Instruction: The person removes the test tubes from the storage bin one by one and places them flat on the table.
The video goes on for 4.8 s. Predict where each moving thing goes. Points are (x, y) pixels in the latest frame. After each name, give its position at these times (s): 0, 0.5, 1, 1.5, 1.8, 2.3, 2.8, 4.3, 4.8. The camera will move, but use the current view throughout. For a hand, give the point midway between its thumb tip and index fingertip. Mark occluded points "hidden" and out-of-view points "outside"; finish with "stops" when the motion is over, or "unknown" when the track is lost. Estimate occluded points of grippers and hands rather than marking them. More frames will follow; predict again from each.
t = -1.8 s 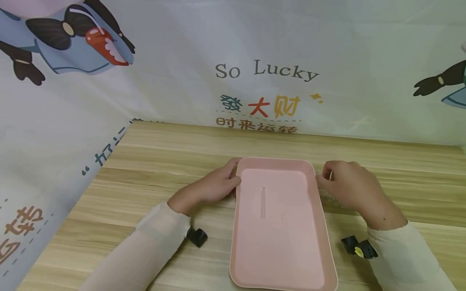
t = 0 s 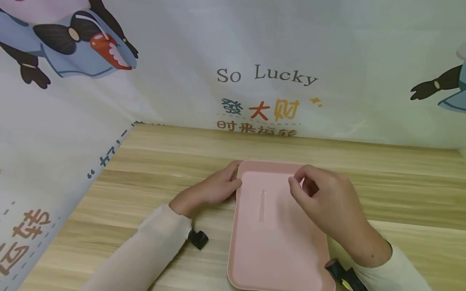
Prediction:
right hand: (284, 181) (278, 186) (272, 188) (255, 191) (255, 192) (252, 199) (253, 204) (255, 212) (257, 213)

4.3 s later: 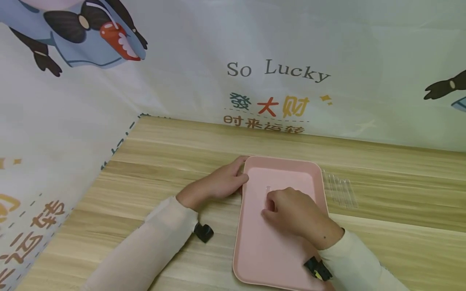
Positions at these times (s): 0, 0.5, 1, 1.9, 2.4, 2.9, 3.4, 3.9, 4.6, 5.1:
clear test tube: (268, 201) (264, 201) (263, 202) (260, 204) (261, 200) (264, 194) (270, 188) (275, 183) (280, 181) (294, 169)
right hand: (261, 208) (262, 209) (262, 211) (265, 212) (265, 208) (267, 204) (272, 199) (276, 196) (280, 193) (290, 185)

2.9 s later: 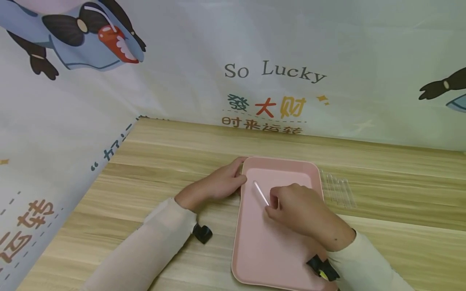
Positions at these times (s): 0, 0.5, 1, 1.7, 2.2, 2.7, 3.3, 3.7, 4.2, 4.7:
clear test tube: (262, 195) (267, 188) (273, 184) (278, 182) (292, 170) (305, 175) (322, 177) (340, 177) (351, 184) (355, 192)
right hand: (264, 205) (270, 200) (274, 196) (277, 194) (287, 185) (300, 190) (314, 191) (329, 190) (337, 196) (341, 200)

